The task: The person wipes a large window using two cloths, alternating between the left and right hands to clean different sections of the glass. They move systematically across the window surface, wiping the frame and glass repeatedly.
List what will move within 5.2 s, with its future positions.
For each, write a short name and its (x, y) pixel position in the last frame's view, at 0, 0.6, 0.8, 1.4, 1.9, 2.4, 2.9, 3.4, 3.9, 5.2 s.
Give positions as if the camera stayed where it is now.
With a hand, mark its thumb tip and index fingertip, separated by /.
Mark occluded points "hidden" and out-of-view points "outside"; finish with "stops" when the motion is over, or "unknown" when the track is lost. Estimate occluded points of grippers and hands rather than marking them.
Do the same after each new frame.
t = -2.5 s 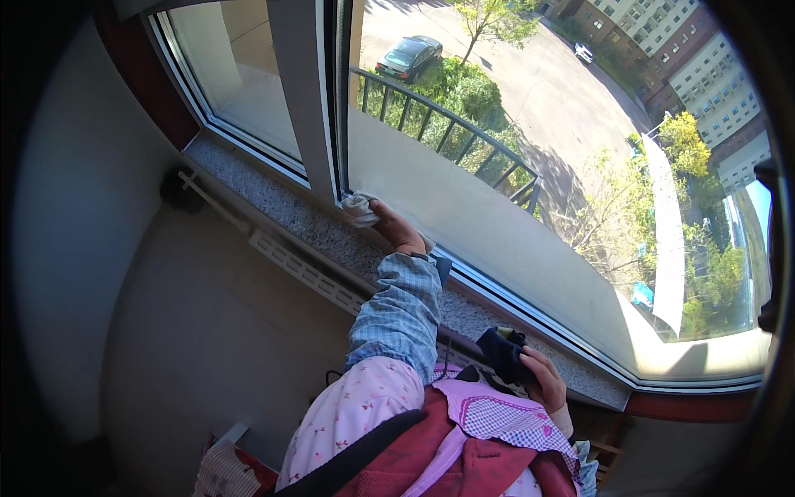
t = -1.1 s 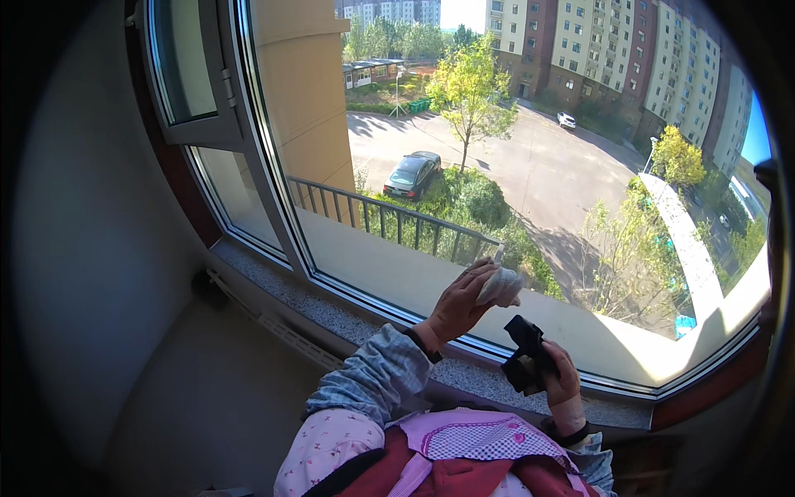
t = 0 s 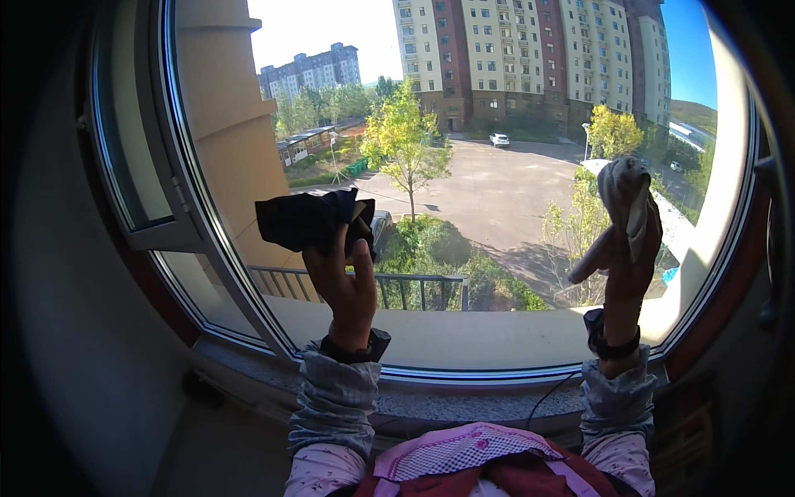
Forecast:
light beige cloth: (625, 193) (436, 178) (605, 114) (563, 12) (347, 32) outside outside outside (721, 66) outside
dark navy cloth: (316, 221) (309, 222) (309, 224) (317, 224) (320, 224) (325, 222) (323, 225) (330, 220) (441, 193) (589, 202)
left hand: (368, 244)/(344, 223) (364, 226)/(332, 204) (366, 228)/(334, 207) (372, 230)/(340, 211) (375, 229)/(344, 212) (378, 228)/(346, 209) (377, 230)/(347, 215) (394, 228)/(362, 207) (503, 204)/(465, 178) (605, 220)/(603, 188)
right hand: (617, 233)/(640, 205) (466, 224)/(447, 201) (600, 161)/(596, 134) (585, 64)/(565, 36) (407, 48)/(362, 12) outside outside outside (711, 84)/(711, 64) (660, 18)/outside

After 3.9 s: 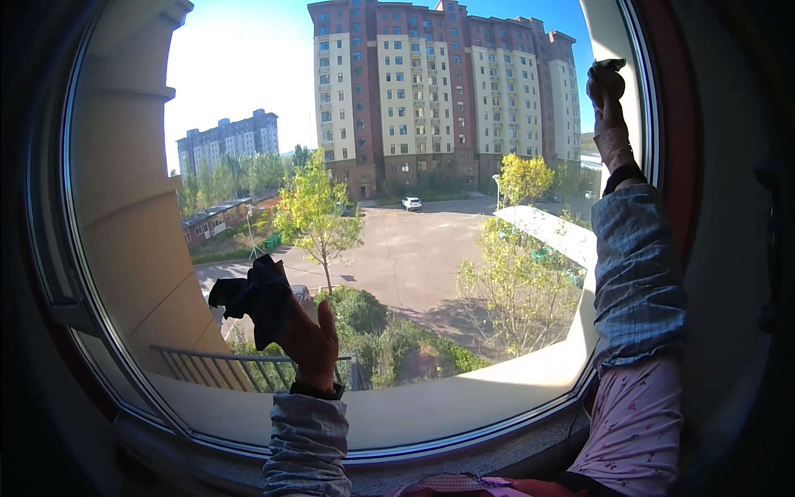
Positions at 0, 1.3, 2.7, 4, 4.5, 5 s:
light beige cloth: (606, 78) (519, 11) (539, 99) (621, 239) (607, 240) (559, 217)
dark navy cloth: (255, 298) (414, 288) (391, 288) (390, 292) (396, 292) (380, 292)
left hand: (321, 302)/(277, 280) (443, 301)/(429, 269) (448, 304)/(414, 265) (433, 307)/(404, 274) (432, 307)/(410, 277) (381, 301)/(389, 269)
right hand: (594, 105)/(593, 80) (508, 45)/(504, 20) (549, 129)/(544, 101) (599, 261)/(602, 243) (592, 267)/(596, 248) (562, 254)/(559, 235)

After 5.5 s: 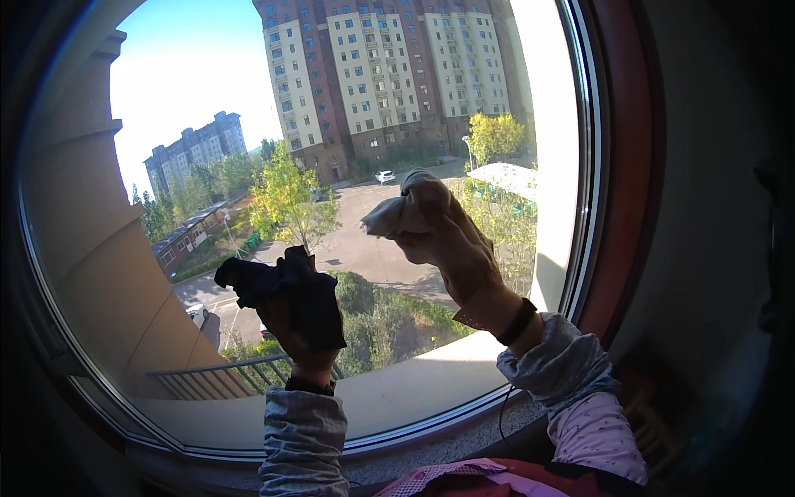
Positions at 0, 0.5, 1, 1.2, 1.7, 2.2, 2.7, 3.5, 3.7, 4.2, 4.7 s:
light beige cloth: (407, 206) (546, 38) outside (497, 103) (565, 260) (544, 207) (544, 358) (507, 396) (469, 413) (466, 316) (523, 384)
dark navy cloth: (291, 296) (294, 297) (283, 297) (276, 297) (254, 292) (244, 292) (243, 299) (187, 322) (205, 322) (202, 322) (193, 324)
left hand: (275, 303)/(290, 273) (286, 307)/(276, 280) (299, 304)/(280, 280) (329, 304)/(299, 273) (308, 303)/(279, 280) (300, 300)/(268, 274) (288, 303)/(259, 271) (231, 331)/(215, 304) (239, 330)/(225, 309) (237, 332)/(220, 307) (234, 336)/(215, 312)
right hand: (450, 222)/(443, 188) (520, 68)/(519, 36) (361, 51)/(343, 25) (421, 97)/(403, 69) (554, 272)/(557, 259) (525, 234)/(540, 210) (528, 362)/(542, 354) (483, 396)/(498, 392) (450, 409)/(467, 407) (452, 339)/(464, 320) (512, 382)/(525, 377)

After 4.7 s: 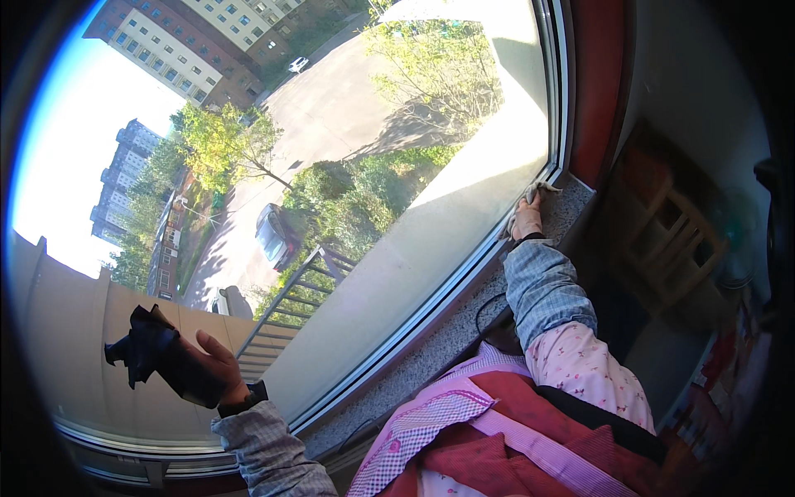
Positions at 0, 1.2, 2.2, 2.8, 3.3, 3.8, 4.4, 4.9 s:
light beige cloth: (535, 195) outside (143, 14) hidden (89, 108) (210, 112) outside outside
dark navy cloth: (159, 354) (197, 328) (190, 332) (194, 320) (188, 320) (191, 323) (182, 338) (177, 355)
left hand: (198, 330)/(169, 322) (180, 340)/(173, 315) (174, 330)/(175, 316) (179, 336)/(172, 307) (200, 323)/(175, 301) (197, 333)/(175, 304) (172, 333)/(163, 313) (205, 336)/(173, 333)
right hand: (522, 196)/(533, 186) (426, 7)/outside (206, 18)/(139, 40) unknown

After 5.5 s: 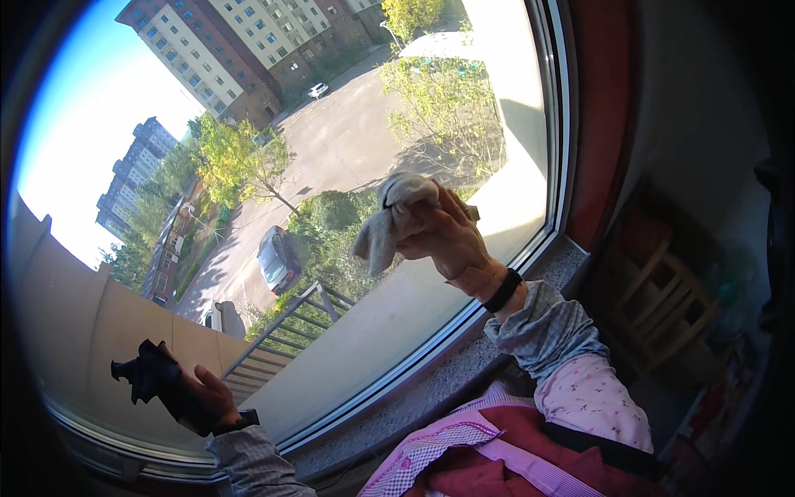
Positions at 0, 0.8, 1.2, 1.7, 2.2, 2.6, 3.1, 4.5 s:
light beige cloth: (396, 214) (516, 270) (438, 252) (325, 322) (316, 434) (378, 420) (240, 370) (301, 311)
dark navy cloth: (161, 381) (169, 363) (199, 353) (270, 411) (307, 428) (404, 391) (450, 360) (462, 355)
left hand: (193, 366)/(165, 352) (200, 356)/(170, 342) (236, 365)/(187, 352) (281, 432)/(280, 424) (314, 436)/(323, 418) (376, 426)/(386, 404) (261, 366)/(221, 365) (322, 317)/(307, 301)
right hand: (414, 233)/(402, 221) (505, 270)/(516, 261) (409, 285)/(427, 261) (334, 347)/(319, 338) (332, 449)/(316, 427) (398, 386)/(390, 394) (452, 331)/(440, 340) (468, 330)/(456, 335)

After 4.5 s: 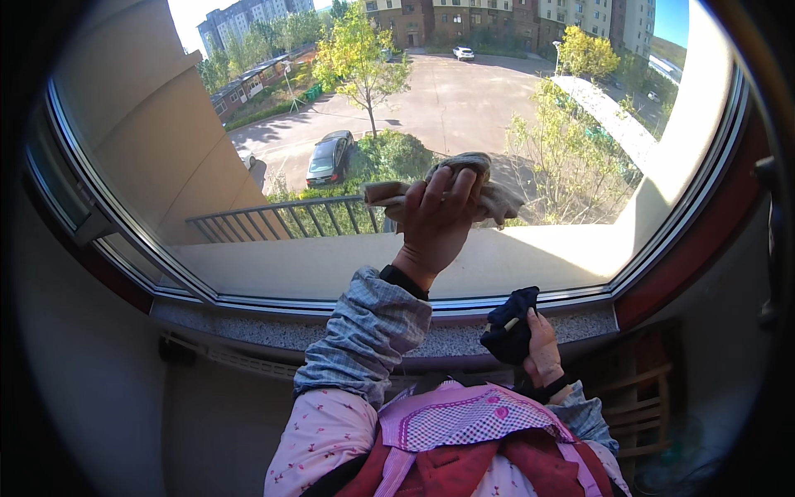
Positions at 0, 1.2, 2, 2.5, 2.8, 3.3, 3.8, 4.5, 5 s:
light beige cloth: (457, 190) (299, 144) (300, 144) (299, 148) (457, 209) (450, 206) (457, 209) (389, 171) (221, 76)
dark navy cloth: (511, 326) (544, 193) (447, 203) (437, 222) (497, 272) (535, 277) (524, 274) stops
left hand: (468, 208)/(474, 186) (324, 142)/(283, 119) (322, 145)/(285, 123) (320, 153)/(286, 129) (467, 222)/(478, 197) (464, 225)/(473, 202) (470, 229)/(484, 206) (425, 195)/(408, 164) (264, 66)/(216, 47)
right hand: (532, 308)/(516, 307) (527, 197)/(525, 183) (473, 212)/(463, 203) (460, 240)/(450, 227) (505, 288)/(500, 270) (539, 294)/(540, 276) (526, 287)/(528, 271) (527, 276)/(530, 261) (524, 276)/(525, 262)

